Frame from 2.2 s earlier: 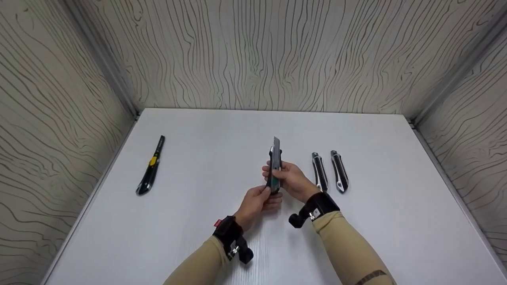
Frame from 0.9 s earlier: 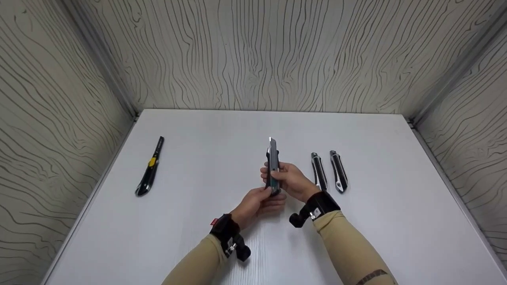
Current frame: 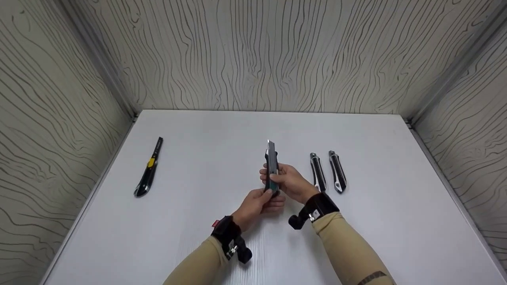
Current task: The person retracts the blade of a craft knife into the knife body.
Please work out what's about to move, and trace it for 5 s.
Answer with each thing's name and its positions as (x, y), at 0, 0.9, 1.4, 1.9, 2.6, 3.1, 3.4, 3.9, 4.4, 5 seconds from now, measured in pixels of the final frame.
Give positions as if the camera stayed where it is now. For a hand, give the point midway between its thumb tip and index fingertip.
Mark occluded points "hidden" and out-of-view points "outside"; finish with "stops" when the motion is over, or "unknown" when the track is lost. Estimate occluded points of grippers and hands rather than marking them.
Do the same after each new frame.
gray and green craft knife: (272, 169) (272, 168) (271, 167) (280, 166) (294, 169) (302, 171) (302, 175) stops
left hand: (283, 198) (283, 197) (282, 196) (286, 194) (299, 199) (307, 201) (291, 198) (284, 198) stops
right hand: (273, 178) (273, 179) (274, 178) (281, 179) (298, 178) (308, 181) (307, 184) (304, 183) (307, 187) (309, 188)

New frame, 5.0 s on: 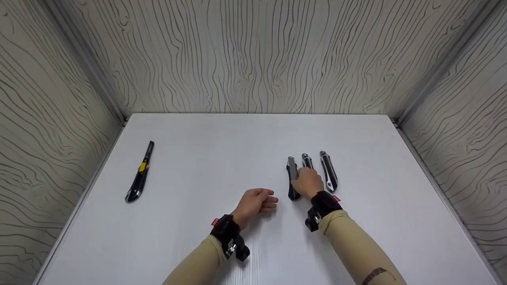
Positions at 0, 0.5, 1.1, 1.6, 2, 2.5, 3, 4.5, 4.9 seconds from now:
black and yellow craft knife: (141, 172) (141, 172) (141, 172) (141, 172) (141, 172) (141, 171) (145, 170) (244, 164) (255, 165)
left hand: (277, 199) (267, 192) (207, 189) (148, 189) (142, 198) (144, 197) (148, 197) (242, 191) (255, 194)
right hand: (302, 188) (296, 180) (249, 184) (228, 192) (228, 193) (229, 194) (231, 195) (254, 171) (261, 168)

